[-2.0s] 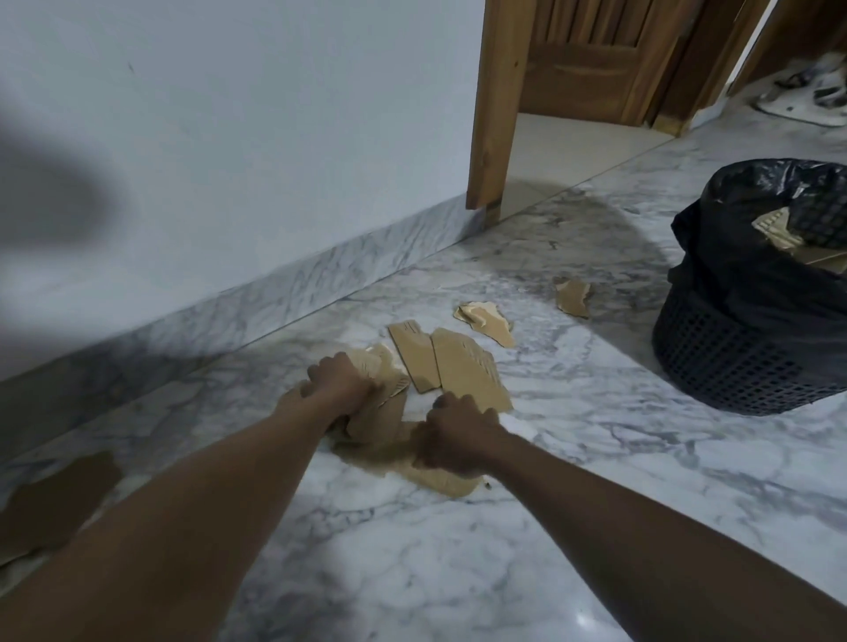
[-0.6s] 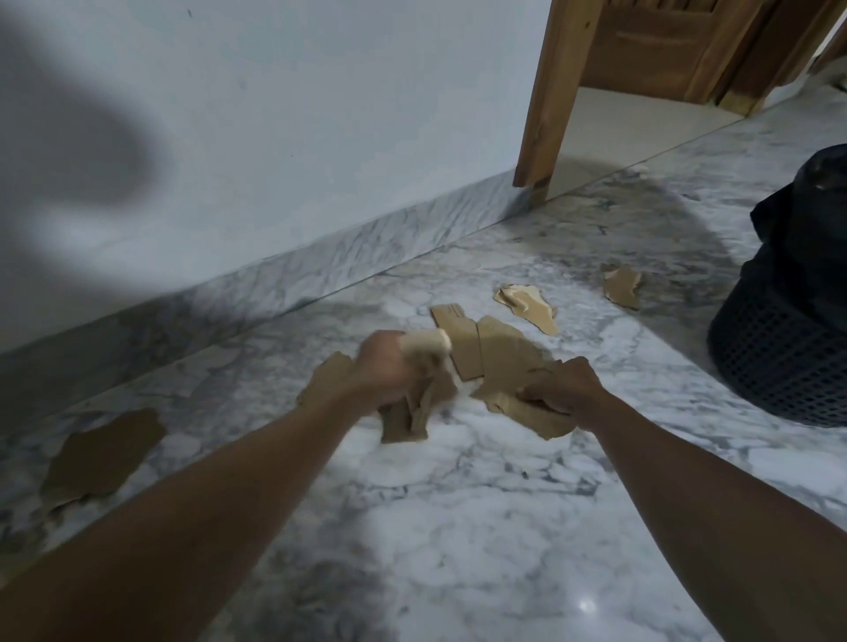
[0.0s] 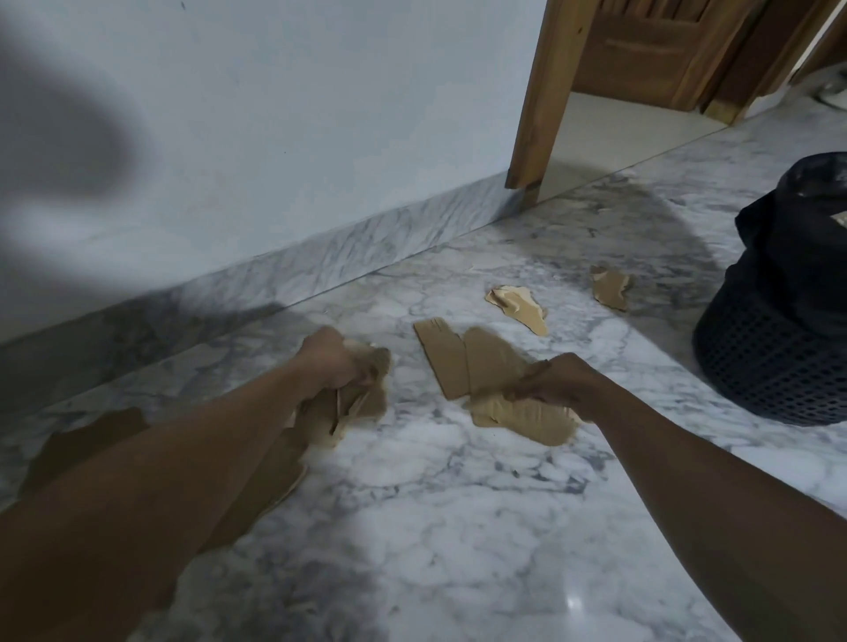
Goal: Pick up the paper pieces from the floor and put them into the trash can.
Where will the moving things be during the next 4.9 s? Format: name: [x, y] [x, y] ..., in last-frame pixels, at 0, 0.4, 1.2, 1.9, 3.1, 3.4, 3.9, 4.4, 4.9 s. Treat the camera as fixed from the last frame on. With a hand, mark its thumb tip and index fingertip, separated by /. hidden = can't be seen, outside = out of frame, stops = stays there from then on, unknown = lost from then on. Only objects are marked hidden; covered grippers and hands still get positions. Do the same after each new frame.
black mesh trash can with liner: [783, 298] [783, 298] [783, 298] [783, 298] [783, 298] [783, 298] [783, 298] outside [594, 275]
bunch of small torn cardboard scraps: [351, 390] [458, 345] [429, 386] [504, 333] [501, 342] [494, 353] [788, 121] outside [266, 244]
long brown cardboard scrap: [525, 417] [516, 432] [542, 424] [587, 429] [590, 412] [599, 423] outside hidden hidden
large flat cardboard piece: [484, 363] [492, 398] [521, 385] [557, 398] [570, 378] [578, 379] outside [384, 248] [384, 248]
pale peeled cardboard scrap: [519, 307] [519, 307] [519, 307] [522, 305] [520, 311] [510, 328] [824, 65] outside hidden
small brown cardboard scrap: [610, 287] [610, 287] [610, 287] [610, 287] [634, 354] [649, 344] outside hidden hidden
left hand: [376, 379]/[345, 366] [460, 317]/[429, 333] [468, 381]/[413, 347] [534, 323]/[499, 286] [543, 332]/[499, 329] [519, 354]/[488, 336] [837, 85]/[766, 105] outside/[812, 293] [583, 265]/[517, 266]
right hand: [507, 397]/[524, 391] [497, 396]/[527, 405] [522, 393]/[554, 383] [575, 388]/[594, 395] [608, 385]/[622, 380] [620, 386]/[626, 371] outside outside [684, 282]/[675, 279]

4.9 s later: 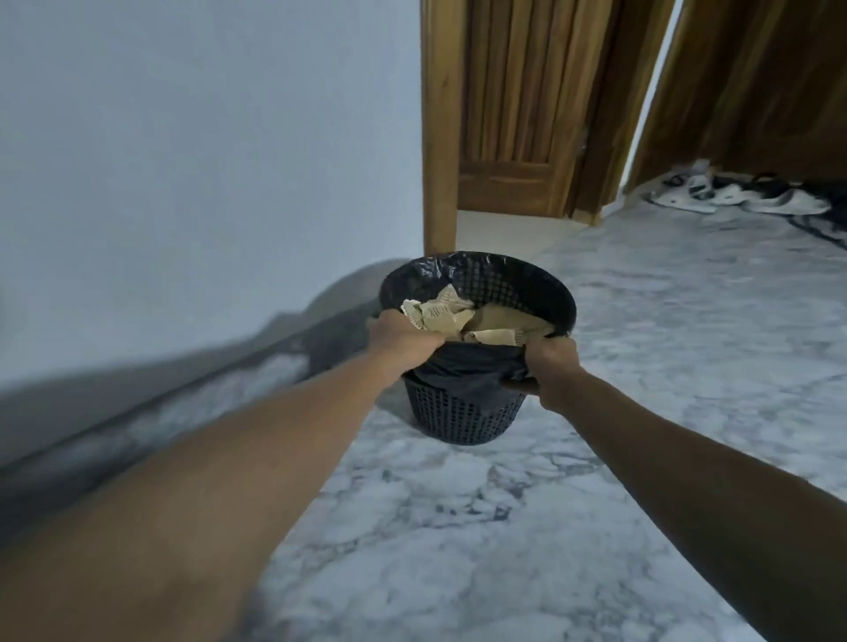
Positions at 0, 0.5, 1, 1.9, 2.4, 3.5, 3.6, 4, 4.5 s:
black mesh trash can with liner: [474, 344] [335, 368] [376, 373] stops
rounded cardboard piece: [96, 549] [96, 549] [96, 549] [96, 549] [96, 549] [81, 583] [86, 581] [84, 589] [78, 578]
oblong cardboard piece: hidden [224, 565] [224, 565] [168, 593] [138, 608] [101, 595] stops
bunch of folded cardboard scraps: hidden outside outside [50, 641] outside outside outside outside outside
left hand: [451, 339]/[420, 345] [236, 384]/[216, 390] [159, 580]/[148, 547] [69, 543]/[68, 549] outside outside outside outside outside
right hand: [525, 342]/[524, 340] [352, 361]/[350, 366] [257, 497]/[280, 520] [169, 566]/[205, 589] [106, 621]/[172, 574] [4, 623]/[102, 567] [7, 620]/[121, 560] [27, 612]/[128, 553] [42, 607]/[102, 583]

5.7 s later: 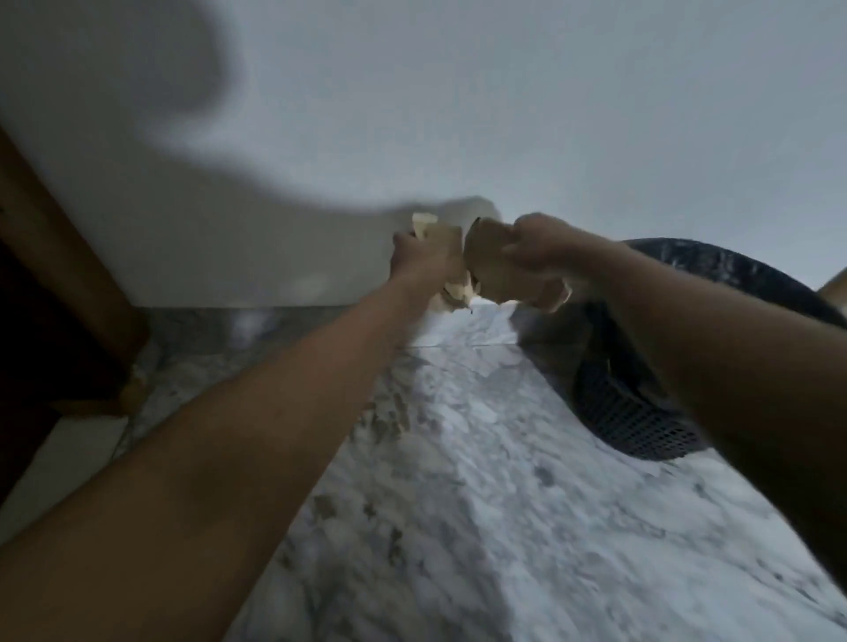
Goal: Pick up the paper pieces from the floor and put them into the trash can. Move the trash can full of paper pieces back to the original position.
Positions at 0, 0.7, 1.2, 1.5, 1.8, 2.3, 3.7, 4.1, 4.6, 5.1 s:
black mesh trash can with liner: [655, 364] [655, 364] [631, 360] [643, 369] [655, 410] [749, 516] hidden hidden hidden hidden
rounded cardboard piece: [495, 258] [751, 338] stops
bunch of folded cardboard scraps: [443, 271] [668, 330] stops
cardboard scrap with pale torn edge: [439, 242] [694, 319] stops
left hand: [456, 235]/[436, 246] [712, 277]/[679, 251] [649, 296]/[634, 270] [639, 301]/[629, 284] [652, 310]/[654, 293] outside unknown
right hand: [504, 250]/[513, 251] [811, 293]/[831, 301] [829, 354]/[829, 334] [796, 356]/[794, 331] outside/[842, 349] unknown

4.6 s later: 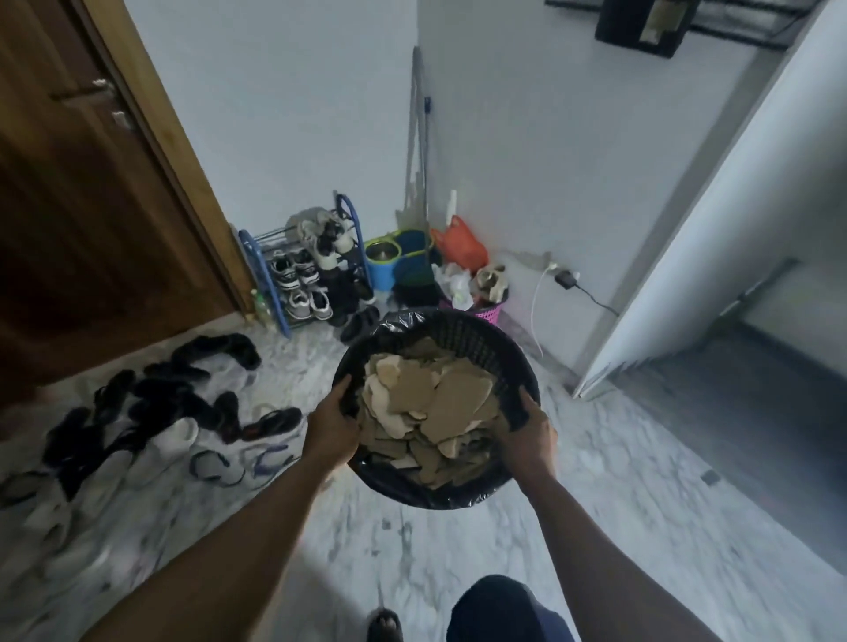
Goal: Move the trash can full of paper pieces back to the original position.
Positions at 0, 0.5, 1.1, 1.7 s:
black mesh trash can with liner: [435, 408] [493, 309] [518, 359] [539, 360]
left hand: [343, 416]/[350, 374] [451, 301]/[452, 293] [484, 335]/[491, 333] [510, 351]/[508, 345]
right hand: [495, 417]/[519, 386] [531, 323]/[551, 315] [533, 368]/[551, 382] [545, 378]/[558, 386]

